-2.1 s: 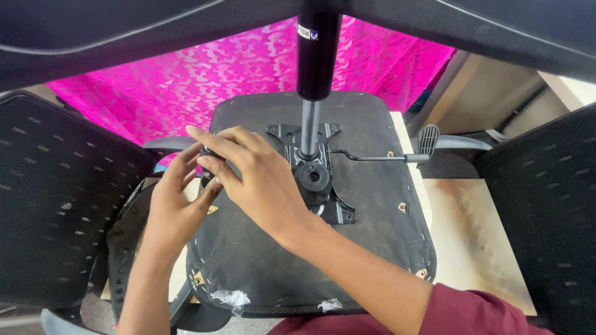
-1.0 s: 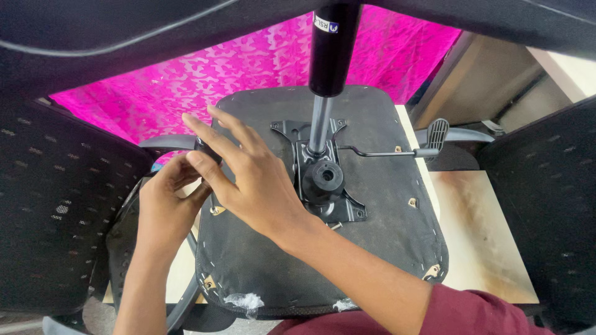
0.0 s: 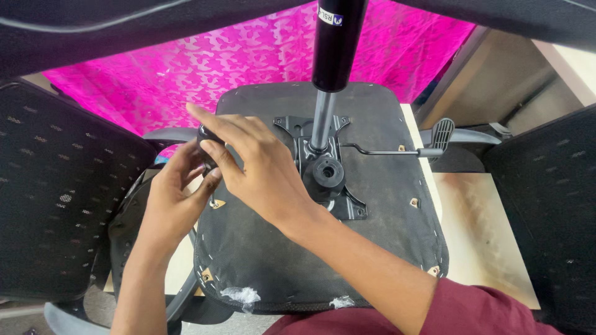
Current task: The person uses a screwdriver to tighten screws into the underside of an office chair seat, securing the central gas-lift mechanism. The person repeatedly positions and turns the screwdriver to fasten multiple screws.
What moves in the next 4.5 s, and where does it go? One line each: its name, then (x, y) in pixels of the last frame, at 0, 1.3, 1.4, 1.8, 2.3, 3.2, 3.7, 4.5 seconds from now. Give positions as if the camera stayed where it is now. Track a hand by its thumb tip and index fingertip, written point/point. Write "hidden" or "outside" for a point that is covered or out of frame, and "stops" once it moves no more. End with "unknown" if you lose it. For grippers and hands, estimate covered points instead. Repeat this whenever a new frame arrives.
black-handled screwdriver: (210, 154) (222, 153) (233, 147) (249, 139) (254, 146) (251, 141) (223, 114) (221, 110)
silver screw: (212, 202) (217, 200) (216, 200) (213, 199) (205, 189) (289, 235) stops
left hand: (222, 173)/(203, 139) (226, 203)/(218, 196) (221, 202)/(215, 198) (218, 204)/(212, 197) (214, 191)/(203, 195) (246, 167)/(226, 136) (225, 127)/(216, 102) (222, 124)/(214, 98)
right hand: (198, 140)/(187, 103) (219, 130)/(206, 107) (229, 120)/(220, 102) (247, 113)/(236, 95) (245, 125)/(237, 110) (238, 131)/(234, 102) (227, 118)/(215, 87) (220, 103)/(210, 83)

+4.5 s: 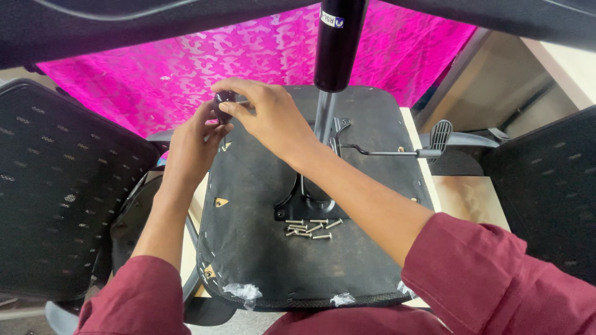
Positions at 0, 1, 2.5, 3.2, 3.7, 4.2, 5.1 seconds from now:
black-handled screwdriver: (224, 112) (225, 119) (232, 113) (235, 113) (238, 114) (239, 112) (233, 110)
left hand: (226, 126)/(218, 100) (238, 131)/(222, 109) (238, 129)/(227, 108) (238, 128)/(236, 108) (239, 128)/(241, 106) (245, 128)/(242, 105) (241, 126)/(235, 99)
right hand: (224, 105)/(215, 85) (227, 121)/(218, 96) (225, 113)/(220, 84) (233, 107)/(221, 77) (238, 108)/(219, 76) (235, 107)/(231, 79) (231, 97)/(223, 75)

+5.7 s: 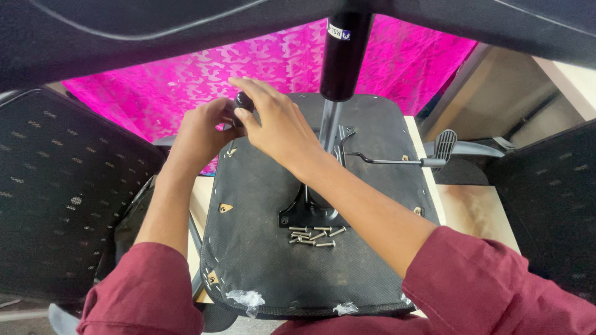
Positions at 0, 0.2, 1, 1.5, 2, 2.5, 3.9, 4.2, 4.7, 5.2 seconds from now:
left hand: (246, 132)/(238, 111) (247, 132)/(236, 105) (248, 133)/(237, 105) (247, 130)/(241, 99) (239, 136)/(235, 111) (245, 133)/(237, 105) stops
right hand: (236, 107)/(231, 73) (235, 113)/(232, 90) (236, 110)/(234, 97) (238, 115)/(232, 91) (226, 123)/(234, 101) (231, 113)/(229, 97) (236, 117)/(236, 99) (232, 113)/(231, 80) (234, 116)/(237, 98) (235, 113)/(227, 90)

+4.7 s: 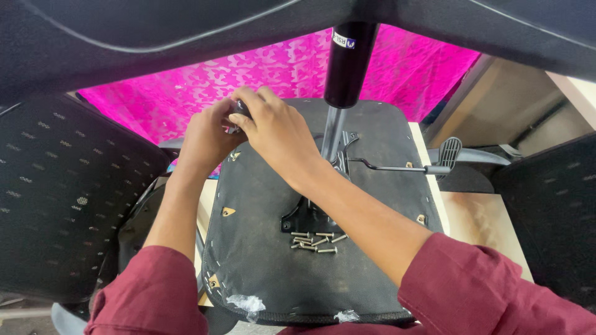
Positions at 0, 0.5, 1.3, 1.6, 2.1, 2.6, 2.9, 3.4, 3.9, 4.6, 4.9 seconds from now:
left hand: (245, 134)/(237, 111) (248, 134)/(240, 108) (248, 134)/(240, 106) (245, 133)/(234, 106) (250, 135)/(238, 105) (245, 132)/(239, 109) (248, 135)/(235, 102) (246, 130)/(235, 99) (244, 131)/(236, 105) (250, 130)/(241, 102) (247, 133)/(235, 107)
right hand: (239, 121)/(242, 102) (239, 118)/(232, 95) (237, 117)/(228, 90) (238, 118)/(234, 97) (236, 114)/(228, 83) (234, 112)/(218, 74) (236, 114)/(225, 88) (236, 109)/(223, 80) (231, 106)/(226, 68) (240, 105)/(231, 75) (239, 113)/(236, 98)

